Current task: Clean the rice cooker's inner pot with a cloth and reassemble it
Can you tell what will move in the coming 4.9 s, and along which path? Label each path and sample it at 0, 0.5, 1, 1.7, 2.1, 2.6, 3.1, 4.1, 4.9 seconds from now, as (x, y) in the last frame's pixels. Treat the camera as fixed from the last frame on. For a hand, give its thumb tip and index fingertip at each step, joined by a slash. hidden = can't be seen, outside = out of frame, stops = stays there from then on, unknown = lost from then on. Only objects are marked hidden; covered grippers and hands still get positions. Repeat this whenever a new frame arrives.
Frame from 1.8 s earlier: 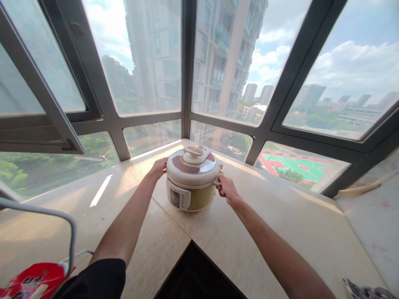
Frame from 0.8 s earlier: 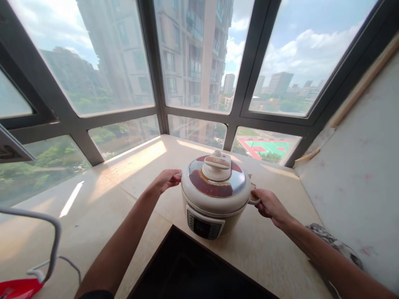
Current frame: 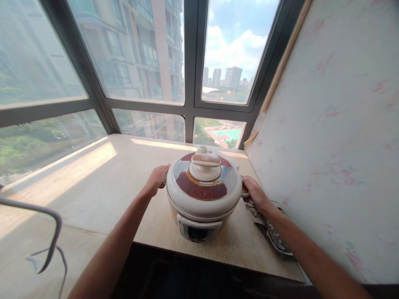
left hand: (174, 165)/(169, 173) (169, 169)/(166, 175) (166, 170)/(163, 178) (165, 170)/(160, 181) stops
right hand: (240, 179)/(244, 184) (241, 180)/(242, 185) (241, 180)/(240, 183) (243, 180)/(239, 180) (243, 180)/(237, 180) (242, 180)/(239, 185) (231, 160)/(230, 153) (190, 163)/(194, 159) (190, 159)/(196, 155)

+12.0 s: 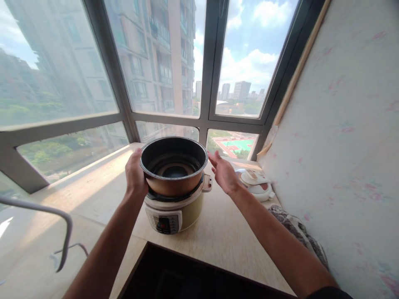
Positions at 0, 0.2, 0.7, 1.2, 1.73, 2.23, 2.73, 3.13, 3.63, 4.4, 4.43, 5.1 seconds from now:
black and copper inner pot: (174, 166) (187, 154) (261, 186) (251, 208) (242, 209) (241, 209) (241, 210) (242, 210) (242, 211) (247, 207) (247, 206) (243, 213)
gray-purple patterned cloth: (298, 233) (298, 233) (298, 233) (298, 233) (298, 233) (298, 233) (302, 244) (304, 251) (318, 220) (230, 213) (228, 212) (237, 190)
left hand: (140, 147)/(147, 152) (137, 136)/(159, 139) (228, 179)/(234, 163) (236, 209)/(226, 191) (227, 215)/(216, 194) (222, 213)/(215, 194) (222, 210)/(217, 193) (223, 210)/(217, 193) (221, 211)/(214, 193) (211, 209)/(217, 204) (212, 209)/(216, 204) (220, 208)/(214, 195)
right hand: (216, 148)/(203, 153) (233, 139)/(219, 135) (299, 183)/(294, 170) (279, 216)/(279, 199) (269, 220)/(273, 205) (281, 213)/(280, 203) unknown

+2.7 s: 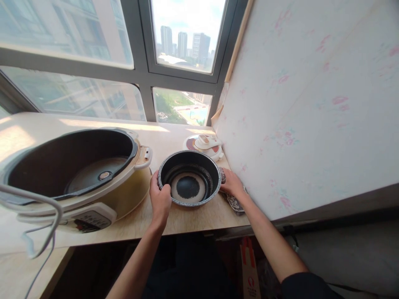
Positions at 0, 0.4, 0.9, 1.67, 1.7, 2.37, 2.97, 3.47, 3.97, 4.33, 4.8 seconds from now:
black and copper inner pot: (190, 179) (190, 179) (190, 179) (196, 174) (196, 174) (191, 182) (187, 180) (192, 174) (190, 179) stops
gray-purple patterned cloth: (235, 204) (236, 205) (244, 186) (145, 200) (144, 199) (165, 164) (183, 181) (153, 205) (189, 191) (177, 180) (183, 183)
left hand: (168, 185)/(162, 168) (169, 185)/(162, 168) (168, 186)/(160, 169) (158, 186)/(165, 179) (158, 186)/(165, 179) (166, 183)/(160, 171) (164, 184)/(163, 174) (167, 183)/(164, 176) (164, 184)/(165, 176) (164, 185)/(164, 176) (165, 185)/(159, 170)

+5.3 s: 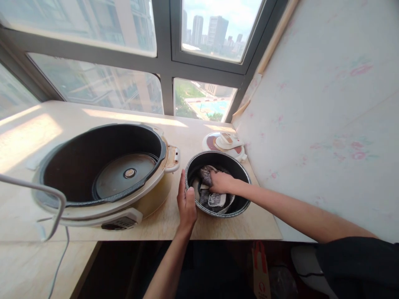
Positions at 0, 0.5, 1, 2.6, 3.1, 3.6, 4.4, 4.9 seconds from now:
gray-purple patterned cloth: (213, 190) (215, 201) (225, 171) (213, 194) (208, 192) (205, 186) (220, 200) (255, 194)
left hand: (190, 186)/(184, 169) (189, 187)/(185, 170) (191, 189)/(185, 171) (190, 187)/(183, 171) (190, 187)/(184, 171) (189, 185)/(185, 171) (189, 177)/(181, 165) (188, 177)/(186, 166)
right hand: (210, 191)/(209, 176) (207, 205)/(197, 194) (211, 174)/(211, 177) (209, 207)/(204, 182) (200, 202)/(192, 189) (198, 188)/(195, 177) (228, 207)/(216, 192) (258, 196)/(259, 185)

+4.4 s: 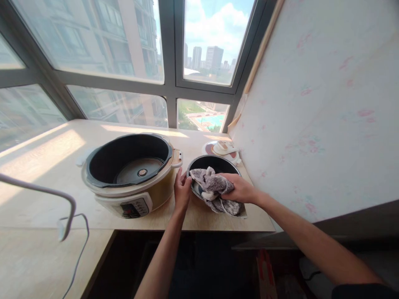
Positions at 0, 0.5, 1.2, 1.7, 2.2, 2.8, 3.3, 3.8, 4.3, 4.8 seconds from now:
gray-purple patterned cloth: (215, 190) (246, 189) (241, 170) (248, 200) (222, 214) (249, 190) (252, 186) (247, 207) (249, 201) (247, 199)
left hand: (190, 175)/(184, 167) (190, 176)/(188, 167) (189, 177)/(187, 168) (189, 177)/(187, 169) (199, 183)/(194, 174) (197, 166)/(190, 160) (203, 185)/(188, 171) (218, 204)/(196, 194) (194, 166)/(194, 160) (201, 185)/(189, 169)
right hand: (221, 195)/(212, 184) (248, 190)/(249, 181) (239, 167)/(237, 165) (232, 207)/(248, 198) (203, 216)/(214, 205) (246, 187)/(246, 181) (248, 181)/(247, 179) (235, 203)/(246, 202) (251, 189)/(247, 186) (245, 193)/(249, 189)

